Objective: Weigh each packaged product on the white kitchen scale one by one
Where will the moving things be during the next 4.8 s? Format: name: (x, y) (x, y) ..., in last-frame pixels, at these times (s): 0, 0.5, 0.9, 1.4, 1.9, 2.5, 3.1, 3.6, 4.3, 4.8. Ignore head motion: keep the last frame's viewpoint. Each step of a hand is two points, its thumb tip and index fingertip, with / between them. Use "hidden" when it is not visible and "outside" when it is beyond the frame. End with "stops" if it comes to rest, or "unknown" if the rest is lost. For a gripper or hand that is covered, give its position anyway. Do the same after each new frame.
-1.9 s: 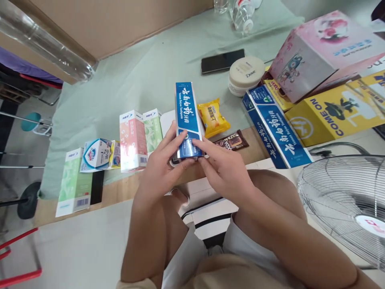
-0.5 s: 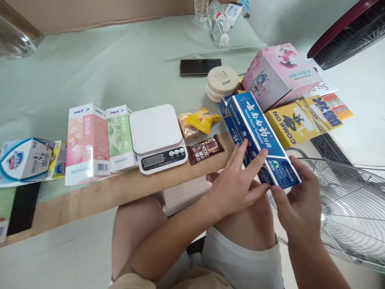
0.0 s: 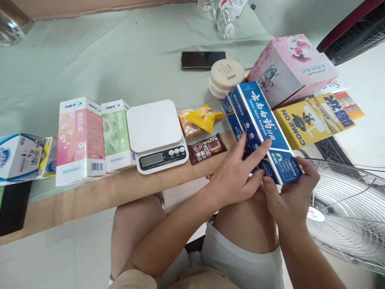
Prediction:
pink toothpaste box: (80, 140) (80, 140) (80, 140) (80, 140) (80, 140) (80, 140) (80, 140) (45, 152) (79, 123) (122, 127)
yellow plastic packet: (204, 118) (204, 118) (203, 120) (185, 118) (195, 115) (172, 118) (167, 121) stops
left hand: (261, 170)/(267, 141) (215, 172)/(221, 171) (170, 169)/(179, 170) (167, 167)/(175, 168) (165, 166)/(172, 168) (151, 169)/(160, 169) (126, 174)/(136, 178) (47, 181)/(21, 170) unknown
right hand: (259, 176)/(291, 159) (244, 187)/(263, 165) (206, 131)/(196, 115) (200, 131)/(184, 124) (208, 129)/(206, 113) (171, 134)/(172, 110) (197, 131)/(192, 111) (71, 199)/(57, 178) (88, 207)/(63, 165) (123, 184)/(117, 157)

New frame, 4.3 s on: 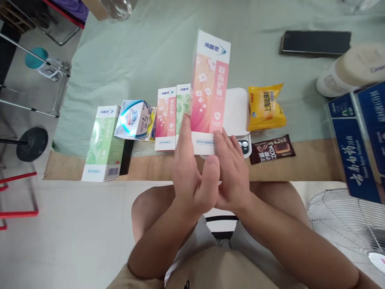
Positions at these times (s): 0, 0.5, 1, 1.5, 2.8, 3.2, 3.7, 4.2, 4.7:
pink toothpaste box: (209, 92) (229, 105) (227, 104) (334, 87) (331, 130) (331, 135) stops
pink toothpaste box: (166, 118) (166, 118) (166, 118) (166, 118) (166, 118) (166, 118) (166, 118) (167, 118) (159, 125)
right hand: (204, 171)/(216, 129) (227, 160)/(227, 133) (228, 159)/(219, 135) (341, 203)/(344, 184) outside outside (196, 166)/(186, 156) (179, 158)/(170, 151) (177, 162)/(167, 155)

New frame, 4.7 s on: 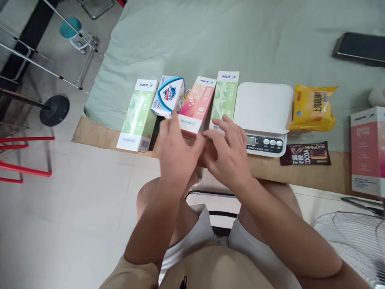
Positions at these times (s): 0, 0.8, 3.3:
pink toothpaste box: (197, 104) (281, 95) outside
left hand: (197, 134)/(182, 111) (269, 137)/(259, 107) outside/(363, 167)
right hand: (210, 144)/(201, 135) (279, 149)/(298, 114) unknown

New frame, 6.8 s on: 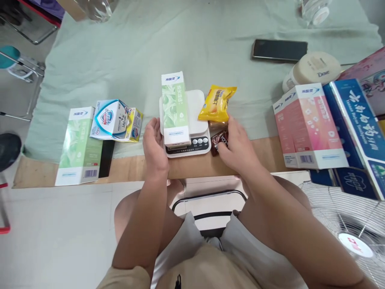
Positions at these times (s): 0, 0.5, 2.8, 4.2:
green toothpaste box: (175, 108) (172, 109) (270, 136) (270, 136)
green toothpaste box: (79, 145) (79, 145) (79, 145) (164, 101)
brown cocoa biscuit packet: (219, 140) (227, 142) stops
left hand: (147, 121)/(160, 117) (190, 141)/(161, 111) (185, 155)/(195, 156) (166, 156)/(144, 119)
right hand: (221, 142)/(223, 115) (224, 144)/(224, 115) (225, 175)/(219, 171) (152, 172)/(130, 140)

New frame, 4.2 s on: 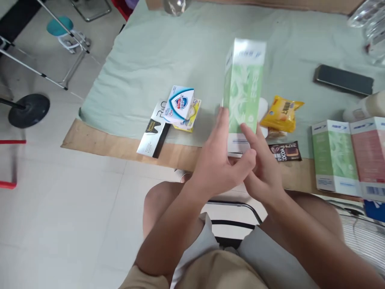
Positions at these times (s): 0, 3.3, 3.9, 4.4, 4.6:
green toothpaste box: (244, 96) (347, 153) stops
white and blue soap box: (179, 104) (179, 104) (180, 103) (200, 103) (229, 101)
left hand: (256, 146)/(241, 108) (318, 163)/(318, 138) (187, 120)/(170, 98) (208, 121)/(183, 100) (237, 131)/(222, 104)
right hand: (233, 159)/(238, 123) (352, 185)/(358, 187) (200, 154)/(190, 145) (205, 152)/(207, 117) (223, 152)/(240, 110)

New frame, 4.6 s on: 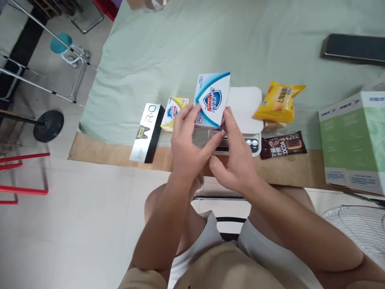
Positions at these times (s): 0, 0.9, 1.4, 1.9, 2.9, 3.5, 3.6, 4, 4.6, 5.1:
white and blue soap box: (212, 100) (244, 108) (247, 100) (335, 53) (330, 88) (336, 93) stops
yellow soap box: (174, 113) (174, 113) (174, 113) (174, 113) (174, 113) (175, 113) (176, 113) (182, 113) (234, 109) (229, 110)
left hand: (222, 133)/(204, 105) (248, 135)/(235, 108) (250, 119)/(228, 93) (331, 84)/(337, 35) (349, 77)/(351, 70) (182, 110)/(172, 106) (186, 120)/(170, 102) (187, 124)/(172, 105) (242, 125)/(229, 98) (208, 97)/(211, 103)
right hand: (211, 155)/(221, 110) (241, 155)/(245, 118) (262, 149)/(267, 121) (334, 149)/(364, 130) (351, 123)/(376, 99) (229, 156)/(224, 145) (208, 164)/(200, 156) (190, 155)/(179, 138) (247, 147)/(251, 128) (254, 148)/(257, 128)

